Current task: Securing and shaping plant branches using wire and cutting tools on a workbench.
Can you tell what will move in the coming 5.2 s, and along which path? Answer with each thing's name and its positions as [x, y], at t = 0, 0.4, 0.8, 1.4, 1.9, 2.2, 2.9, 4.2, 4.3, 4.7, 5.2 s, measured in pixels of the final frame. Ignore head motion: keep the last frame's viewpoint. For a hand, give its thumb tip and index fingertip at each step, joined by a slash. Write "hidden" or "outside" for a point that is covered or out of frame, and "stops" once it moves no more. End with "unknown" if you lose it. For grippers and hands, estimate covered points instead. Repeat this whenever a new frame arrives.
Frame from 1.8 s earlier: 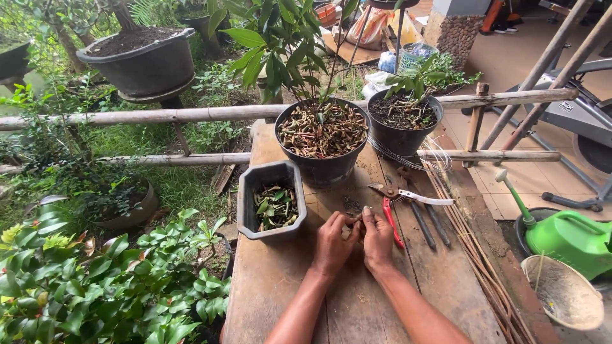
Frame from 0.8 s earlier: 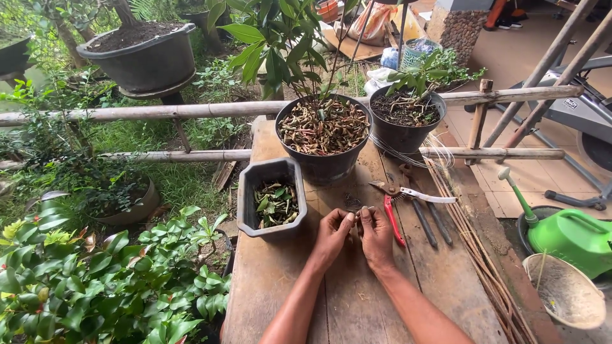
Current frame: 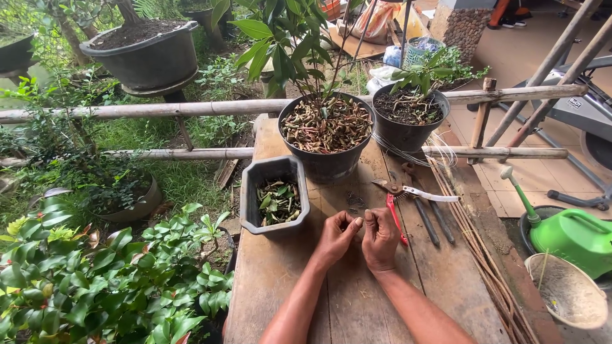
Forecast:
left hand: [362, 219]/[358, 228] [357, 218]/[352, 223] stops
right hand: [369, 211]/[366, 218] [368, 212]/[362, 219] [368, 208]/[359, 215] [362, 206]/[353, 213] [362, 204]/[354, 209] [366, 205]/[356, 213] [363, 207]/[356, 204] [362, 205]/[353, 210] [361, 205]/[353, 213] [363, 205]/[358, 220] [361, 205]/[355, 214]

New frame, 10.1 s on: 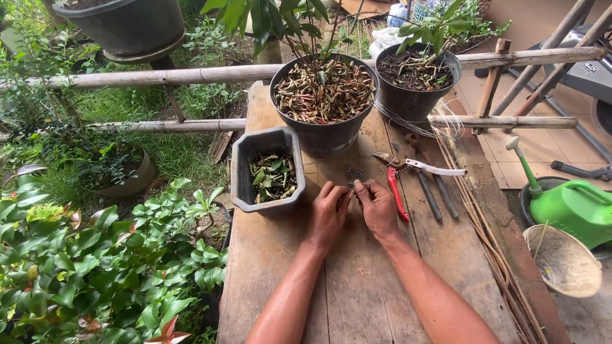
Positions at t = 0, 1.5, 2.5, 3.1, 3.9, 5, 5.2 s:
short piece of thin twisted wire: [353, 188] [346, 192] [351, 185] [354, 187] [356, 188] [362, 179] [363, 180]

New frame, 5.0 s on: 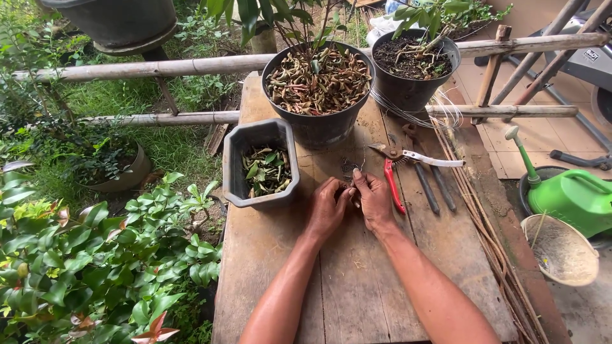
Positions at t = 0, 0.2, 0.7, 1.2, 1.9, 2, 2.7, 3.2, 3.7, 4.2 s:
short piece of thin twisted wire: [358, 173] [359, 173] [349, 180] [353, 177] [359, 172] [358, 173] [355, 175] [349, 169] [350, 163] [353, 168]
right hand: [355, 169]/[352, 186] [353, 171]/[350, 185] [347, 175]/[346, 181] [351, 174]/[347, 178] [356, 172]/[351, 175] [357, 171]/[354, 171] [360, 159]/[354, 170] [356, 150]/[347, 166] [489, 207]/[492, 218] [410, 165]/[398, 176]

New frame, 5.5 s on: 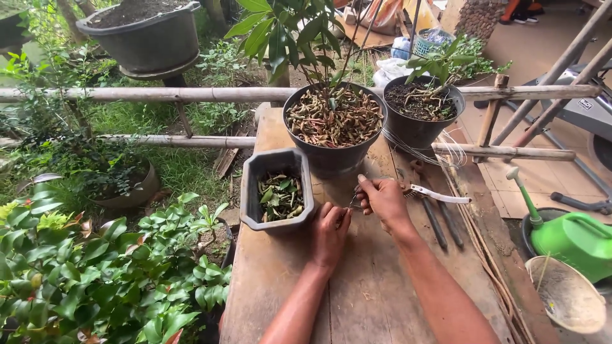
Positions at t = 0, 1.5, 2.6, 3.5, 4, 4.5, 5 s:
short piece of thin twisted wire: [355, 196] [364, 196] [367, 198] [358, 195] [375, 190] [364, 193] [361, 192]
left hand: [350, 211]/[347, 217] [356, 216]/[354, 217] [345, 204]/[350, 201] [342, 203]/[345, 199] [348, 206]/[352, 201] [345, 205]/[348, 201] [348, 207]/[349, 207]
right hand: [360, 177]/[357, 190] [375, 162]/[380, 177] [369, 192]/[362, 202] [351, 202]/[350, 205] [356, 198]/[356, 202] [348, 206]/[353, 206] [354, 201]/[356, 203]

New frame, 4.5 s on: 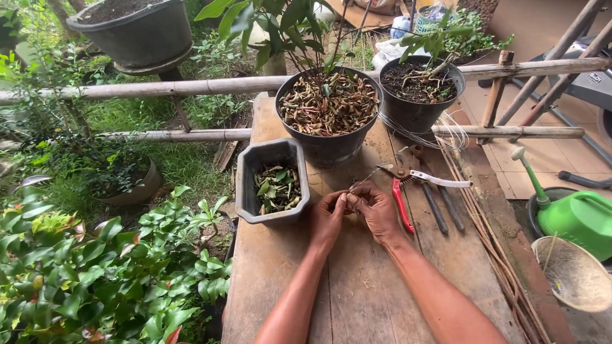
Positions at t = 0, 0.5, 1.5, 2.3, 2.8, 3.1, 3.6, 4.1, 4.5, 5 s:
short piece of thin twisted wire: [363, 181] [360, 180] [350, 190] [353, 192] [347, 204] [348, 205] [349, 201] [349, 196] stops
left hand: [344, 194]/[348, 190] [348, 195]/[349, 195] [339, 191]/[342, 195] [350, 196]/[347, 195] [342, 198]/[338, 200] [342, 198]/[338, 200] [345, 196]/[340, 197] [343, 194]/[343, 192] [334, 193]/[337, 194] [334, 191]/[337, 192]

